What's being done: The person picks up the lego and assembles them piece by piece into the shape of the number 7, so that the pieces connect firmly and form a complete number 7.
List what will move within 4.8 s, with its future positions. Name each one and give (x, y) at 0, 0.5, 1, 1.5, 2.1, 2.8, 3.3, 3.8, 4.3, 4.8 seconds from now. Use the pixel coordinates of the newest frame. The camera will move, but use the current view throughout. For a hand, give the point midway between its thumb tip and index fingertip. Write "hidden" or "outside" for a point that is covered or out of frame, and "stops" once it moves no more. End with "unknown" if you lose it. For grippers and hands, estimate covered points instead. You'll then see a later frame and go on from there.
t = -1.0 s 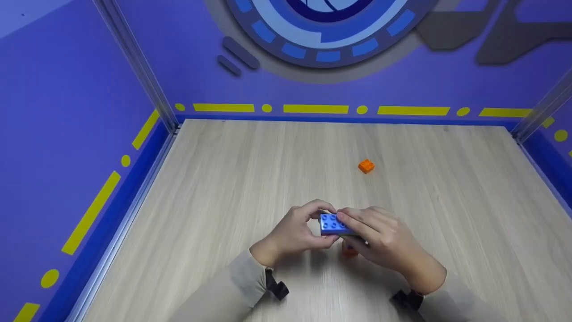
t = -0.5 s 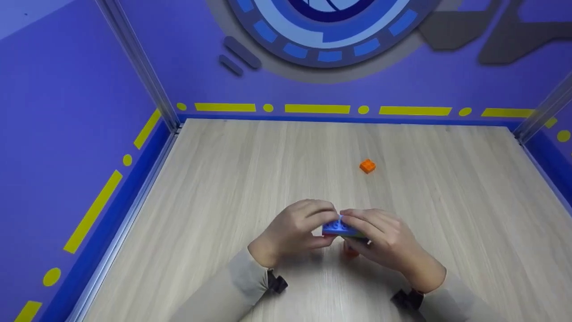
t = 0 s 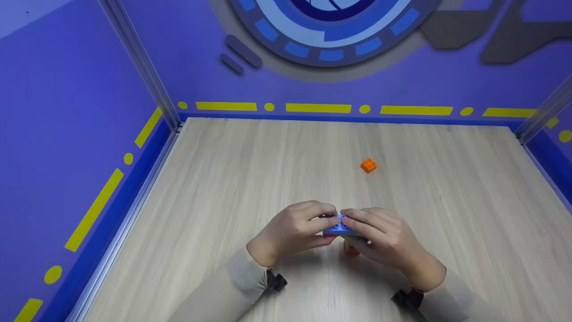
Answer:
small orange lego brick: (368, 165) (368, 165) (368, 165) (368, 165) (368, 165) (364, 165) (367, 166) (372, 172) (372, 194) (364, 226)
right hand: (345, 228) (346, 228) (346, 232) (375, 166) (377, 161) (370, 170) (373, 171) (378, 175) (377, 197) (368, 225)

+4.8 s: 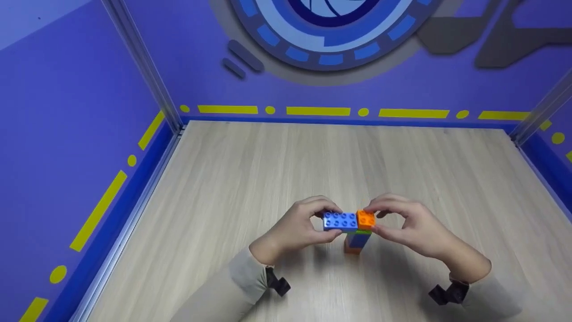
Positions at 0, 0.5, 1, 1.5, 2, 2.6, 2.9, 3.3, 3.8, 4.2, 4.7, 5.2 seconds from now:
multicolored lego 7 assembly: (351, 230) (352, 229) (352, 228) (351, 229) (352, 229) (352, 226) (353, 221) (352, 212) (352, 206) (352, 202) (349, 197) (347, 192)
small orange lego brick: (366, 220) (363, 219) (365, 221) (365, 220) (365, 221) (365, 218) (364, 207) (359, 197) (357, 189) (356, 184) (353, 180) (349, 174)
left hand: (344, 227) (343, 228) (343, 227) (344, 227) (344, 228) (345, 223) (342, 211) (333, 201) (328, 195) (326, 190) (325, 185) (323, 180)
right hand: (369, 223) (368, 218) (369, 222) (367, 223) (367, 224) (366, 224) (366, 219) (362, 219) (361, 220) (359, 222) (358, 224) (357, 214)

